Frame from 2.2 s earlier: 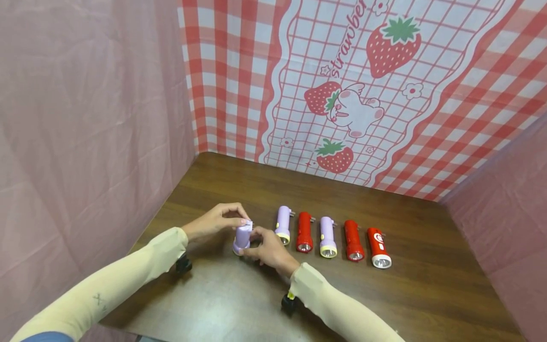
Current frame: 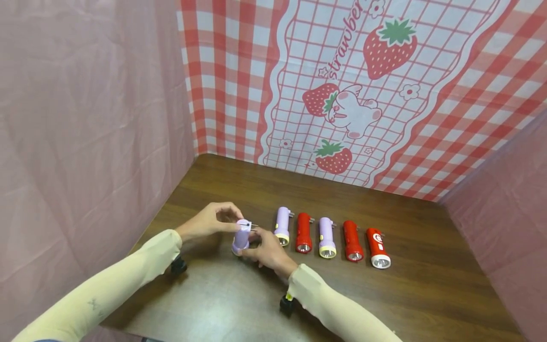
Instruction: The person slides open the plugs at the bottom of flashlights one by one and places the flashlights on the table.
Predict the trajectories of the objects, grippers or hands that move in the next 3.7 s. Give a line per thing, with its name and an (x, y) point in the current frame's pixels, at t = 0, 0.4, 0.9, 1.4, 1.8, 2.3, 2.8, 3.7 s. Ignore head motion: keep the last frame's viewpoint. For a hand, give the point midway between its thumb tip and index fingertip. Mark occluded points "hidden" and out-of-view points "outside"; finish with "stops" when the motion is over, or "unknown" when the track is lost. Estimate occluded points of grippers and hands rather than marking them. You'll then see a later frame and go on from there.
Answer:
purple flashlight: (242, 237) (242, 237) (242, 235) (243, 229) (248, 226) (253, 222) (256, 219) (258, 218)
left hand: (248, 224) (248, 227) (250, 221) (253, 211) (257, 207) (262, 201) stops
right hand: (246, 245) (247, 245) (246, 245) (249, 245) (253, 242) (258, 237) (261, 234) (264, 229)

